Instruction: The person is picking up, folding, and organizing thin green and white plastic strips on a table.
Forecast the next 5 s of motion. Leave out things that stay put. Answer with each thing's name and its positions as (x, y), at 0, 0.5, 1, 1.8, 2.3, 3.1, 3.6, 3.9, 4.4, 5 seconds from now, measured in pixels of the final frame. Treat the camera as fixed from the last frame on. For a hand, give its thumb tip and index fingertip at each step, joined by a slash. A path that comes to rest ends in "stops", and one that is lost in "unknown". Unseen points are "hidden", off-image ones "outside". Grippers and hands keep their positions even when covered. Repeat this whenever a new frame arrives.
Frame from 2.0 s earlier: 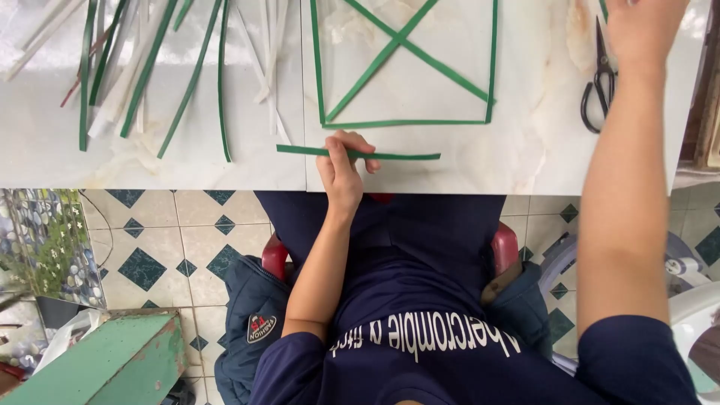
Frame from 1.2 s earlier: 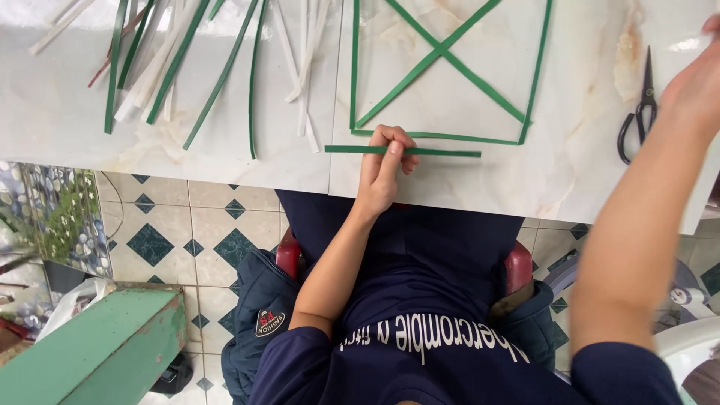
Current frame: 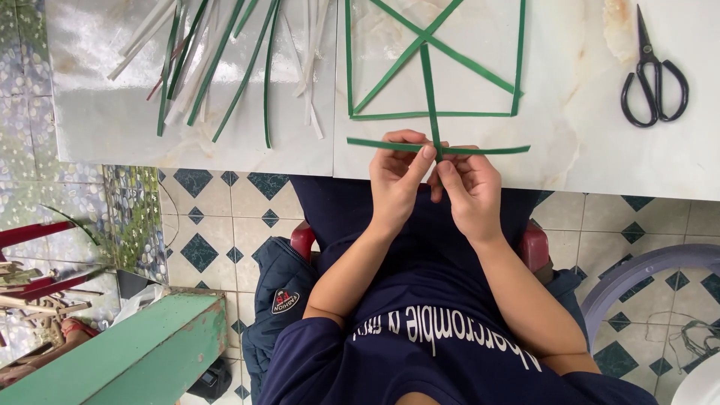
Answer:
longer green plastic strip: (438, 150) (407, 141) (407, 147) (387, 110) (416, 96) (464, 94) (460, 95) (478, 94) (449, 95) (443, 94)
shorter green plastic strip: (432, 107) (458, 114) (452, 115) (456, 139) (455, 155) (481, 152) (480, 153) (485, 154) (472, 161) (463, 158)
left hand: (435, 149)/(429, 137) (396, 137)/(396, 129) (441, 153)/(441, 142) (426, 158)/(423, 160) (418, 159)/(422, 153) (414, 149)/(419, 146) (412, 155)/(416, 153) (409, 146)/(413, 142) (405, 146)/(412, 132) (424, 163)/(431, 151)
right hand: (442, 161)/(436, 163) (448, 159)/(461, 132) (447, 164)/(461, 142) (438, 171)/(430, 174) (430, 171)/(417, 165) (459, 156)/(445, 155) (454, 158)/(443, 158) (467, 155)/(455, 156) (447, 165)/(436, 167) (445, 163)/(436, 167)

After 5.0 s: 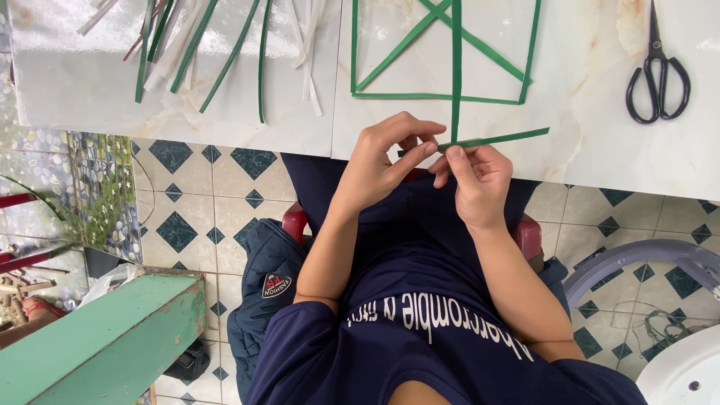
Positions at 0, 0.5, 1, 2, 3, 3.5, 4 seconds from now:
longer green plastic strip: (457, 73) (497, 69) (423, 74) (401, 100) (430, 100) (452, 69) (441, 113)
shorter green plastic strip: (475, 143) (414, 56) (485, 104) (462, 86) (448, 81) (446, 80) (456, 82)
left hand: (436, 146)/(445, 133) (411, 116)/(411, 115) (430, 141)/(435, 155) (415, 127)/(417, 162) (410, 123)/(409, 158) (408, 121)/(406, 155) (412, 124)/(409, 161)
right hand: (452, 147)/(442, 151) (482, 137)/(466, 141) (456, 148)/(439, 159) (451, 148)/(443, 168) (464, 141)/(451, 161) (460, 147)/(448, 163) (459, 151)/(452, 173)

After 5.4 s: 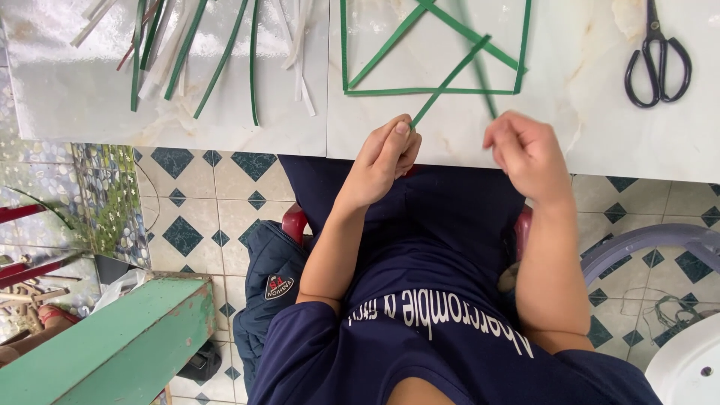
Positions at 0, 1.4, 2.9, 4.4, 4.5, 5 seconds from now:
longer green plastic strip: (476, 62) (465, 58) (472, 70) (473, 68) (410, 119) (473, 72)
right hand: (494, 133)/(482, 155) (466, 141)/(457, 163) (484, 131)/(477, 161) (477, 138)/(468, 164) (470, 150)/(468, 177) (474, 142)/(468, 169)

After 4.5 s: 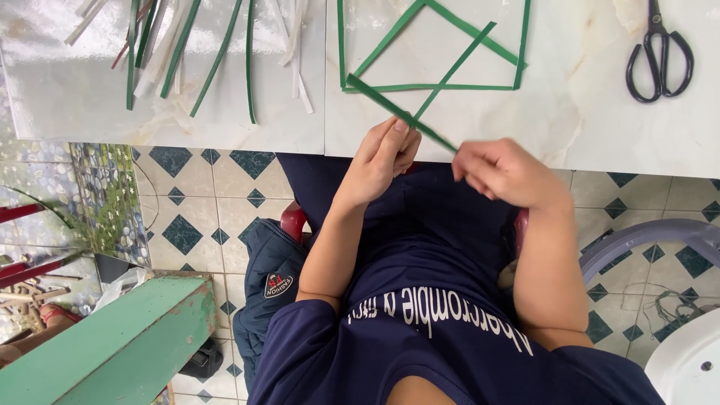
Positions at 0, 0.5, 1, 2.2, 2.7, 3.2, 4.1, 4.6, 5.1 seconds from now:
longer green plastic strip: (405, 116) (467, 68) (448, 101) (402, 117) (448, 58) (466, 54) (464, 54) (461, 59) (425, 70)
right hand: (466, 147)/(464, 173) (470, 138)/(464, 165) (471, 143)/(465, 166) (460, 142)/(475, 171) (473, 126)/(473, 155) (485, 120)/(492, 157) (477, 123)/(483, 158) (472, 125)/(480, 162) (454, 137)/(463, 170)

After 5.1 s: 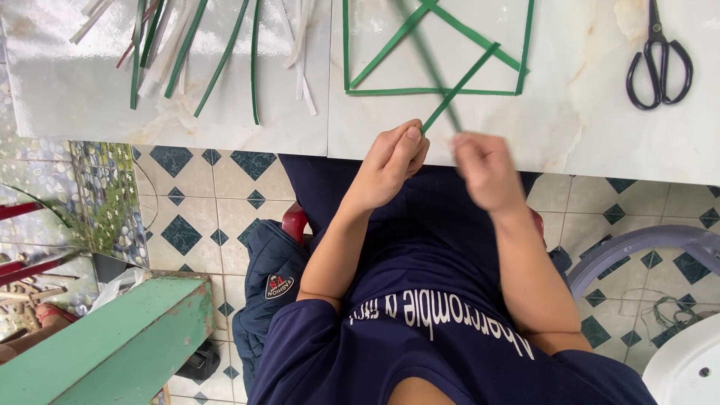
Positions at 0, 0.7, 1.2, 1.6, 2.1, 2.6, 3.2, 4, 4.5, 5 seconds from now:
longer green plastic strip: (431, 73) (445, 66) (476, 54) (461, 66) (472, 62) (411, 95) (488, 62) (535, 55) (456, 107) (454, 126)
shorter green plastic strip: (456, 90) (443, 86) (456, 99) (449, 91) (459, 97) (462, 93) (461, 90) (456, 88) (456, 82) (421, 60)
right hand: (458, 140)/(466, 172) (467, 133)/(473, 169) (487, 128)/(490, 167) (469, 140)/(474, 174) (478, 137)/(484, 175) (452, 152)/(466, 184) (479, 128)/(477, 164) (477, 142)/(481, 169) (496, 125)/(492, 157) (505, 123)/(504, 131)

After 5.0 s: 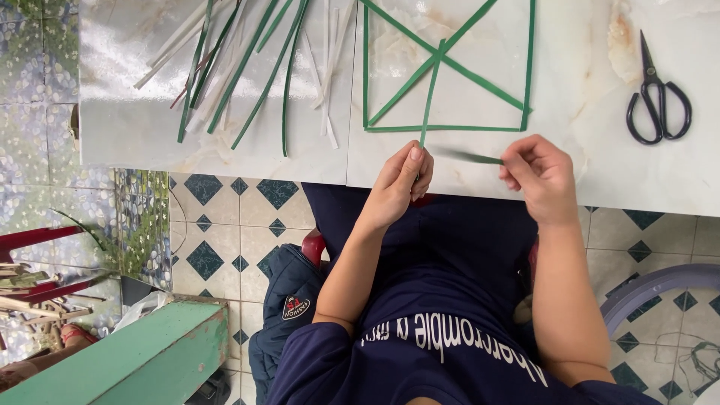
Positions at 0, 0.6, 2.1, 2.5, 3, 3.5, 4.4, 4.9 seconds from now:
longer green plastic strip: (464, 156) (490, 152) (457, 118) (501, 106) (463, 105) (474, 110) (496, 119) (475, 117)
shorter green plastic strip: (430, 99) (434, 105) (438, 105) (442, 108) (442, 117) (449, 102) (458, 106) (456, 129)
left hand: (415, 148)/(424, 175) (417, 147)/(418, 177) (437, 155)/(445, 168) (441, 158)/(447, 169) (444, 160)/(453, 164) (438, 158)/(448, 157) (436, 152)/(433, 184) (438, 154)/(427, 184)
right hand: (511, 154)/(510, 161) (531, 144)/(534, 142) (526, 146)/(527, 143) (535, 146)/(536, 142) (516, 154)/(513, 147) (532, 152)/(522, 158) (531, 151)/(522, 172) (541, 146)/(533, 168)

